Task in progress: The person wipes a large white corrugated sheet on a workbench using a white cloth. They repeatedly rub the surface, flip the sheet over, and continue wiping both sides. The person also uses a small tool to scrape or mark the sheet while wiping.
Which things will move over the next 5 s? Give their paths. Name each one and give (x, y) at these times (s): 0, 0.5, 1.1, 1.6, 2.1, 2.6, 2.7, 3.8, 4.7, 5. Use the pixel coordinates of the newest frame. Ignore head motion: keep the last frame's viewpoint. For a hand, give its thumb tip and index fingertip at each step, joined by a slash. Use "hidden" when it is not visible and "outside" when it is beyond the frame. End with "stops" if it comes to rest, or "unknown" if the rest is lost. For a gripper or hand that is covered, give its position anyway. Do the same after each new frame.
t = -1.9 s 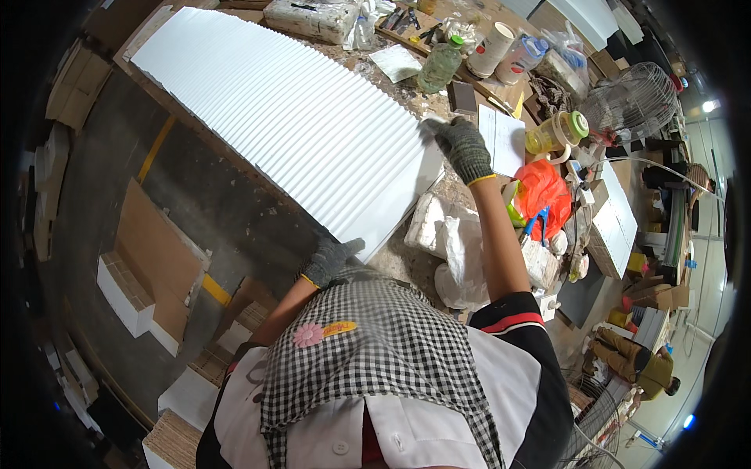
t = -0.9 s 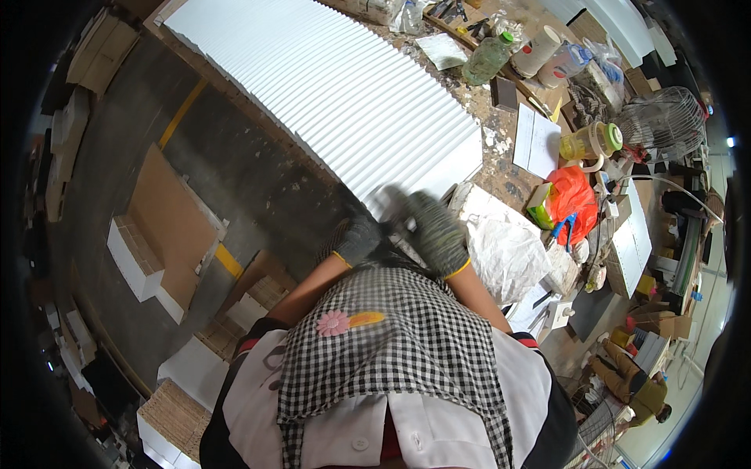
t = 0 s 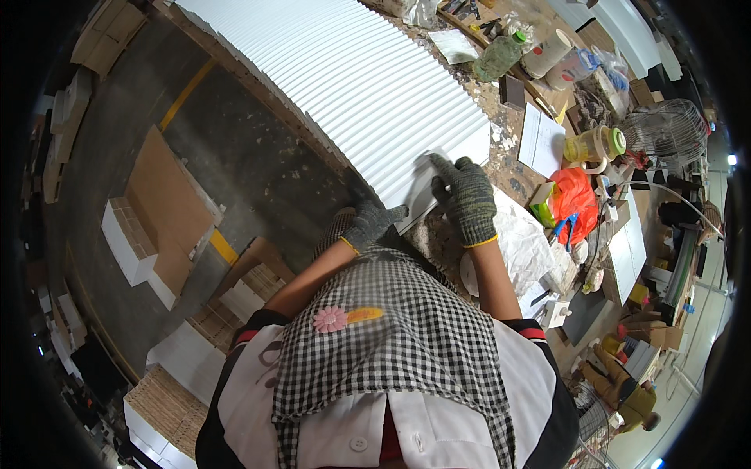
small flat white scraper card: (429, 165) (389, 203) (422, 166) (428, 121) (410, 125) (464, 86) (463, 83) (420, 54) (389, 70) (422, 37)
left hand: (394, 211)/(363, 189) (394, 215)/(376, 187) (399, 205)/(378, 190) (401, 212)/(373, 186) (406, 214)/(367, 184) (397, 210)/(359, 178) (394, 207)/(352, 181) (364, 153)/(352, 171) (366, 150)/(366, 163) (368, 151)/(365, 165)
right hand: (433, 186)/(436, 161) (410, 219)/(392, 201) (426, 190)/(424, 165) (445, 140)/(441, 110) (433, 129)/(414, 106) (459, 96)/(467, 89) (456, 91)/(464, 83) (420, 70)/(418, 60) (383, 78)/(380, 69) (417, 42)/(414, 36)

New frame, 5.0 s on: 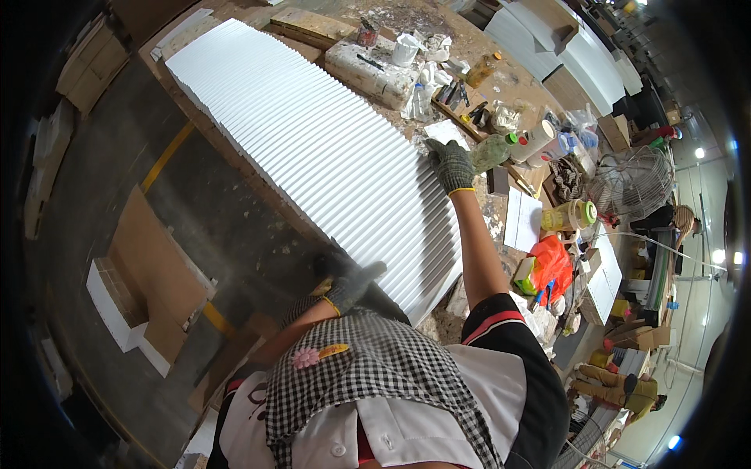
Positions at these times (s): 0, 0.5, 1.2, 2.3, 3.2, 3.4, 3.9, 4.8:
small flat white scraper card: (427, 147) (412, 136) (409, 129) (328, 151) (337, 147) (339, 140) (341, 112) (348, 92)
putty knife coated in white paste: (413, 43) (413, 43) (413, 43) (413, 43) (413, 44) (405, 53) (432, 57) (387, 100)
left hand: (384, 264)/(376, 269) (387, 265)/(376, 264) (360, 274)/(339, 259) (336, 174)/(327, 160) (333, 166)/(322, 144) (330, 159)/(319, 137) (336, 127)/(325, 107) (344, 107)/(333, 91)
right hand: (422, 152)/(419, 144) (412, 148)/(406, 135) (412, 133)/(418, 126) (335, 153)/(331, 149) (421, 35)/(427, 38) (410, 39)/(416, 41) (446, 60)/(443, 66) (410, 110)/(410, 107)

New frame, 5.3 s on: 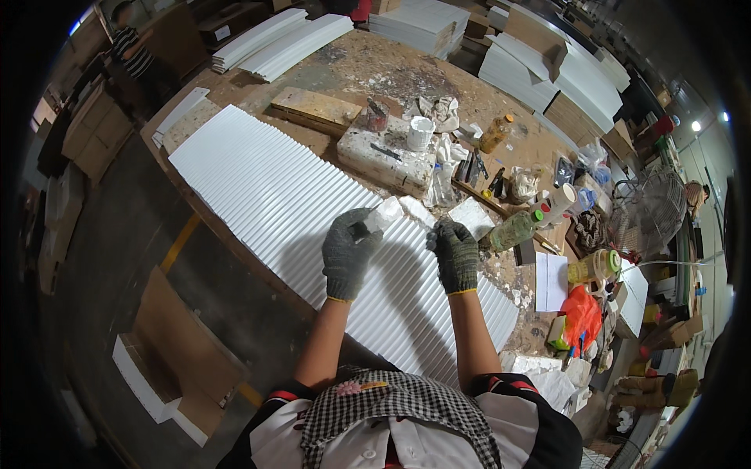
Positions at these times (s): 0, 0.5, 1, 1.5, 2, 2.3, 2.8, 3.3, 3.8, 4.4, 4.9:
putty knife coated in white paste: (420, 215) (408, 224) (424, 216) (438, 122) (427, 127) (445, 137) (409, 204) (407, 223) (419, 209) (406, 217) (430, 191)
right hand: (444, 223)/(438, 225) (433, 239)/(432, 235) (440, 226)/(434, 229) (448, 121)/(446, 117) (438, 118)/(441, 119) (461, 136)/(460, 139) (436, 210)/(436, 205) (432, 232)/(431, 229) (431, 230)/(428, 230) (433, 228)/(430, 227) (443, 190)/(441, 191)

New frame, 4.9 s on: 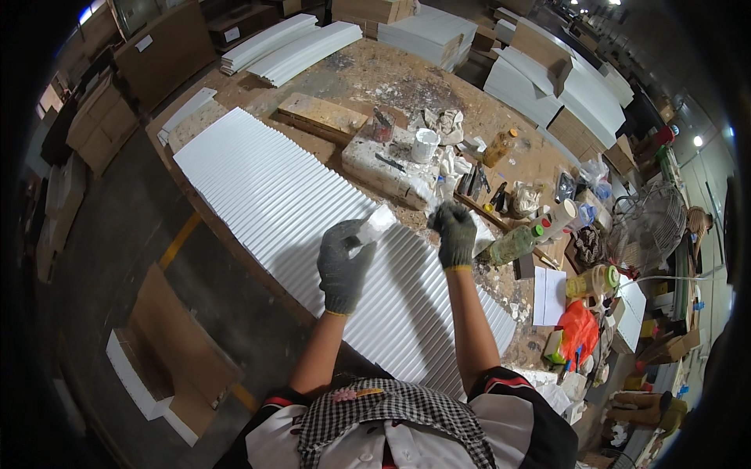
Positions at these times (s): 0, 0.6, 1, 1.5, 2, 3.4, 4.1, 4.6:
small flat white scraper card: (375, 225) (349, 238) (399, 326) hidden hidden (587, 359) (490, 348) (505, 327)
putty knife coated in white paste: (433, 203) (434, 141) stops
left hand: (371, 245)/(355, 227) (352, 263)/(336, 244) (391, 344)/(383, 325) (365, 360)/(339, 342) (390, 360)/(367, 362) (392, 361)/(354, 347) (448, 395)/(422, 393) (439, 398)/(425, 395)
right hand: (446, 203)/(444, 204) (441, 163)/(448, 160) (397, 336)/(391, 311) (473, 245)/(483, 233) (468, 231)/(470, 223) (593, 365)/(586, 356) (503, 352)/(496, 346) (511, 335)/(506, 330)

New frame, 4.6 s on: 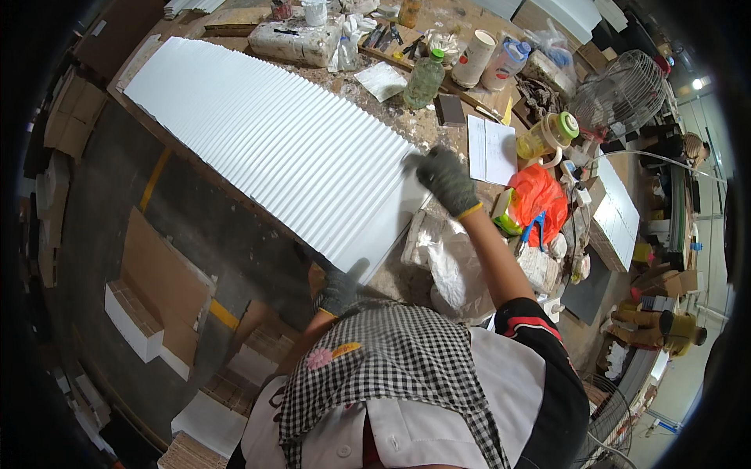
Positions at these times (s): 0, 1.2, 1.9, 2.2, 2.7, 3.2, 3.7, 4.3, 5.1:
small flat white scraper card: (412, 162) (366, 222) (320, 228) (293, 240) (296, 205) (297, 172) (297, 165) (339, 92) (305, 129)
left hand: (360, 265)/(349, 264) (366, 255)/(358, 251) (377, 258)/(362, 252) (379, 255)/(355, 243) (381, 257)/(367, 253) (387, 262)/(367, 255) (387, 274)/(364, 276) (372, 267)/(374, 280) (371, 270)/(371, 280)
right hand: (423, 173)/(412, 165) (367, 248)/(363, 221) (326, 232)/(325, 215) (305, 247)/(299, 231) (300, 220)/(301, 204) (297, 188)/(301, 174) (303, 173)/(292, 156) (337, 99)/(337, 90) (308, 134)/(302, 128)

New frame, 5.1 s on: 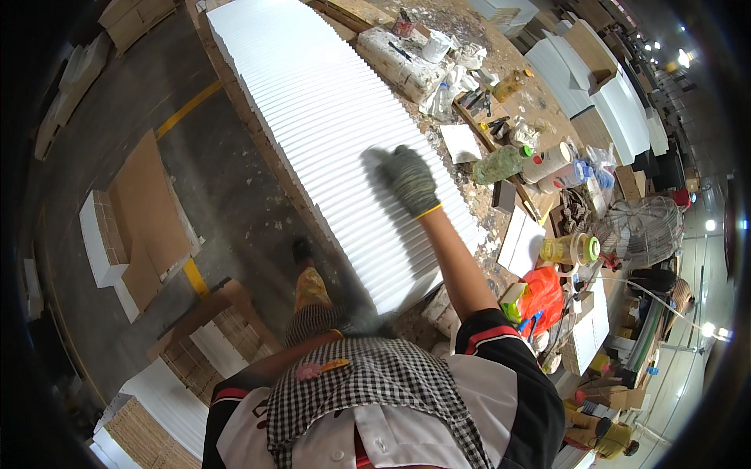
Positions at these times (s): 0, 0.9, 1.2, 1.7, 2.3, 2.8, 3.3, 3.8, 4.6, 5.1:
small flat white scraper card: (385, 159) (281, 194) (341, 154) (399, 139) (422, 119) (418, 112) (432, 136) (296, 197) (438, 138) (460, 169)
left hand: (382, 309)/(377, 317) (381, 309)/(375, 312) (379, 310)/(373, 312) (380, 311)/(373, 310) (382, 311)/(375, 307) stops
right hand: (387, 166)/(381, 156) (298, 198)/(298, 185) (331, 168)/(343, 153) (393, 150)/(390, 137) (420, 124)/(418, 115) (415, 119)/(416, 110) (427, 147)/(426, 139) (311, 206)/(315, 192) (439, 137)/(440, 137) (460, 165)/(458, 157)

